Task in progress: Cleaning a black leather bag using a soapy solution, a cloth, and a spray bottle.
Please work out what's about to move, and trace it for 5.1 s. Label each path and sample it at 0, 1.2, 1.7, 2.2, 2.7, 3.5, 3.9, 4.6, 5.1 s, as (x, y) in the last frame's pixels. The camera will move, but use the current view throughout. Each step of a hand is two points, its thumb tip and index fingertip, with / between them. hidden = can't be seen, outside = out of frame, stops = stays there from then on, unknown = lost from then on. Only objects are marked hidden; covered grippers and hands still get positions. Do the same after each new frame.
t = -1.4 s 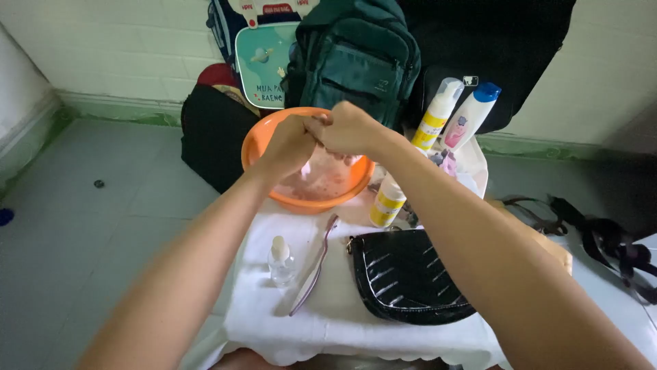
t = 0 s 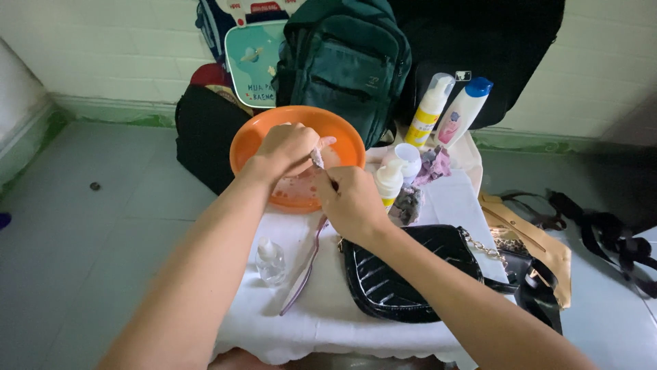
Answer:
small pale pink cloth: (317, 158) (308, 141) (316, 154) (304, 158) (283, 145) (290, 121) (285, 138) (286, 133) (306, 133)
left hand: (327, 142)/(305, 159) (320, 138)/(299, 147) (334, 136)/(306, 152) (322, 132)/(296, 146) (296, 135)/(278, 154) (279, 121)/(281, 126) (301, 132)/(288, 124) (301, 138)/(302, 134) (308, 115)/(319, 140)
right hand: (321, 173)/(335, 204) (303, 151)/(297, 163) (310, 153)/(308, 180) (307, 190)/(300, 202) (296, 148)/(295, 161) (303, 146)/(294, 144) (292, 171)/(296, 179) (342, 206)/(329, 204) (310, 162)/(301, 153)

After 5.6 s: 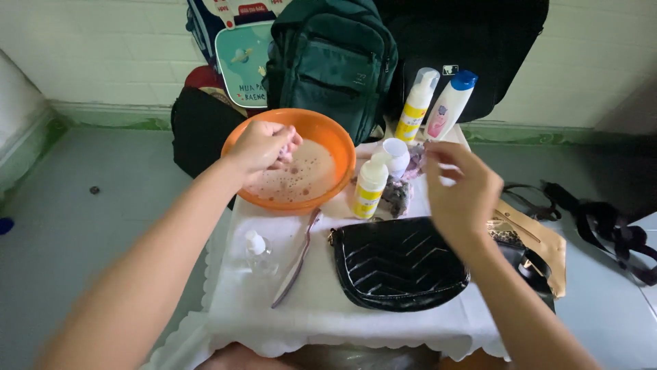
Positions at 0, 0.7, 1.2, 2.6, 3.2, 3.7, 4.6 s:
small pale pink cloth: (286, 147) hidden hidden hidden hidden (334, 110) hidden
pink and grey cloth: (416, 161) (416, 161) (416, 161) (416, 161) (416, 161) (416, 161) (472, 149)
left hand: (291, 129)/(299, 146) (297, 108)/(299, 136) (315, 123)/(314, 125) (290, 109)/(285, 142) (272, 80)/(274, 113) (343, 120)/(343, 110) (446, 211)/(450, 190)
right hand: (430, 162)/(425, 147) (468, 201)/(461, 195) (472, 198)/(460, 196) (476, 196)/(461, 200) (476, 199)/(462, 203) (455, 196)/(449, 200) (497, 133)/(486, 128)

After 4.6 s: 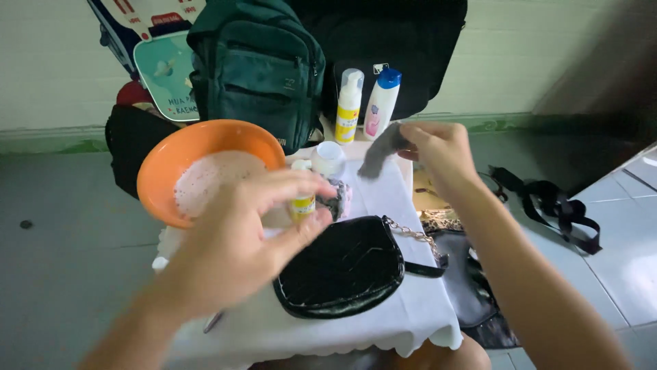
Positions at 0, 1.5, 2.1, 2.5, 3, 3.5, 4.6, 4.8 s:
pink and grey cloth: (382, 149) (290, 330) (317, 335) (365, 270) (304, 288) (270, 277) (395, 270) (303, 295)
left hand: (323, 221)/(331, 198) (269, 328)/(293, 316) outside/(311, 344) (285, 347)/(260, 297) (286, 341)/(265, 293) (297, 343)/(267, 297) (316, 332)/(274, 289) (308, 336)/(278, 301)
right hand: (405, 132)/(397, 127) (326, 337)/(326, 296) (310, 369)/(310, 323) (379, 290)/(371, 263) (322, 302)/(308, 292) (276, 305)/(237, 282) (399, 296)/(398, 262) (312, 327)/(294, 285)

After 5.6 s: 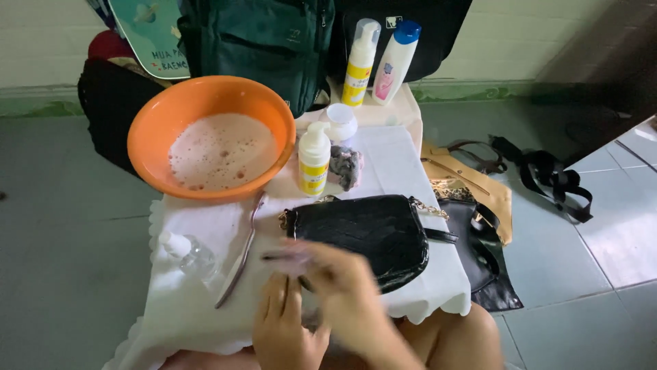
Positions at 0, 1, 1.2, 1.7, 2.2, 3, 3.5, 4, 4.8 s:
pink and grey cloth: (289, 261) (410, 238) (329, 270) (409, 250) (415, 235) (395, 217) (394, 215) (268, 287) (423, 228)
left hand: (323, 305)/(298, 273) (336, 298)/(296, 262) (328, 302)/(296, 268) (334, 299)/(297, 262) (331, 303)/(294, 267) (332, 300)/(296, 265) (329, 302)/(294, 267) (321, 309)/(299, 290) (327, 302)/(293, 266)
right hand: (313, 270)/(291, 246) (419, 250)/(413, 227) (340, 299)/(321, 257) (406, 271)/(400, 244) (438, 263)/(425, 246) (409, 235)/(397, 207) (400, 231)/(390, 202) (301, 282)/(265, 270) (431, 259)/(419, 235)

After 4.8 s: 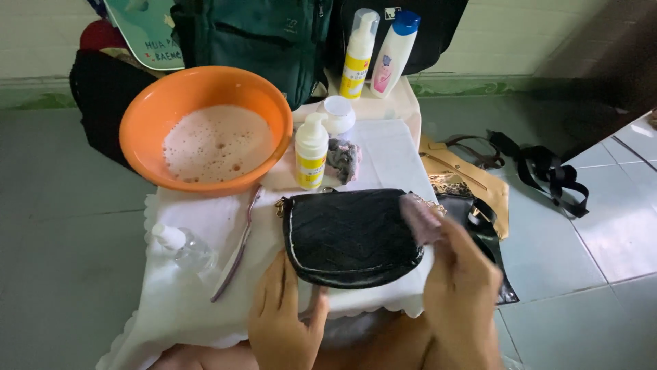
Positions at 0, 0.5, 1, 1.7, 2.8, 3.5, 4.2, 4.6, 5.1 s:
pink and grey cloth: (422, 219) (331, 258) (309, 198) (295, 229) (307, 268) (326, 281) (402, 244) (377, 263) (323, 271)
right hand: (430, 250)/(418, 226) (347, 277)/(323, 244) (316, 203)/(308, 191) (318, 243)/(289, 230) (323, 269)/(301, 269) (349, 281)/(319, 283) (410, 240)/(397, 227) (384, 263)/(369, 254) (325, 273)/(315, 266)

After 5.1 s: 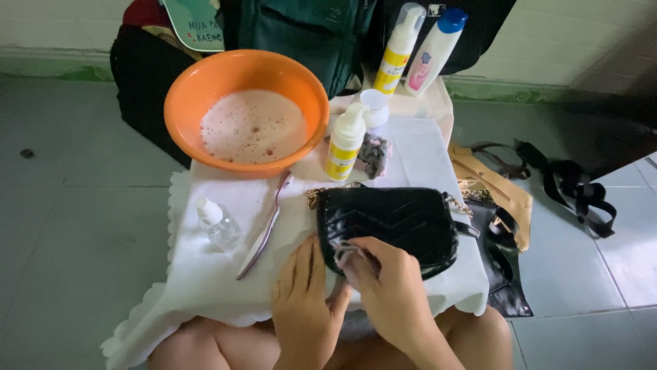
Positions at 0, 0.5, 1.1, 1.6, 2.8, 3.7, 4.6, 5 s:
pink and grey cloth: (352, 261) (436, 242) (487, 290) (505, 283) (483, 230) stops
small clear spray bottle: (219, 226) (219, 226) (219, 226) (277, 218) (302, 185) hidden hidden hidden
left hand: (351, 286)/(319, 242) (351, 280)/(317, 242) (256, 255)/(175, 222) (285, 227)/(291, 185) (290, 192)/(322, 156) (419, 191)/(464, 173) (345, 231)/(382, 208) (322, 242)/(359, 219)
right hand: (354, 263)/(343, 256) (436, 254)/(426, 240) (494, 283)/(486, 274) (514, 285)/(514, 274) (493, 227)/(485, 226) (494, 230)/(487, 225) (489, 229)/(483, 225) (489, 229)/(481, 228)

